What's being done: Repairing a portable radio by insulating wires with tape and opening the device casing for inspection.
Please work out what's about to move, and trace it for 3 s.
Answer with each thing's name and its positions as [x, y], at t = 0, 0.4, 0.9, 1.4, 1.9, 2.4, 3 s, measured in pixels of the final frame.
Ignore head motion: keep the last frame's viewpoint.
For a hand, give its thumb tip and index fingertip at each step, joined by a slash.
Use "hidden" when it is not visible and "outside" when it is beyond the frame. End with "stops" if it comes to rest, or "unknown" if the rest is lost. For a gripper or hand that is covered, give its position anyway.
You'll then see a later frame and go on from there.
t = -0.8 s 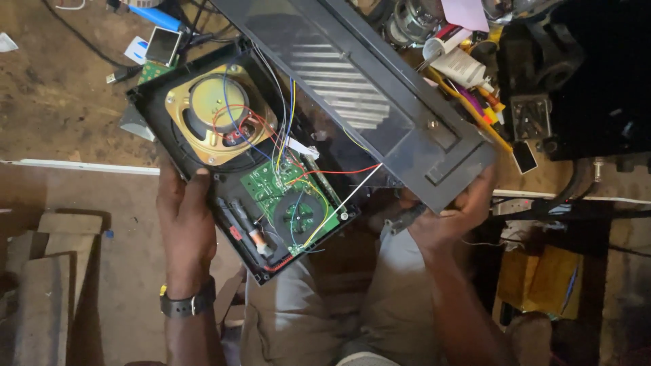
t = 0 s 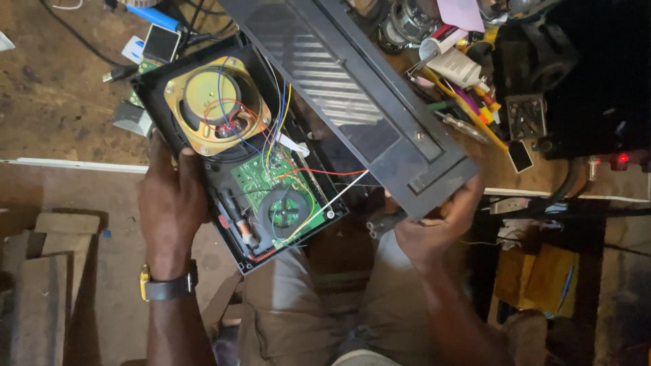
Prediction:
left hand: [186, 151]/[173, 126] [187, 153]/[167, 148] [331, 158]/[330, 147] [329, 133]/[325, 120] [328, 109]/[324, 98] [336, 104]/[333, 104] [263, 205]/[270, 194]
right hand: [391, 191]/[475, 167] [388, 186]/[459, 160] [390, 192]/[454, 160] [380, 188]/[456, 156] [382, 185]/[459, 152] [379, 186]/[456, 154] [389, 185]/[463, 154]

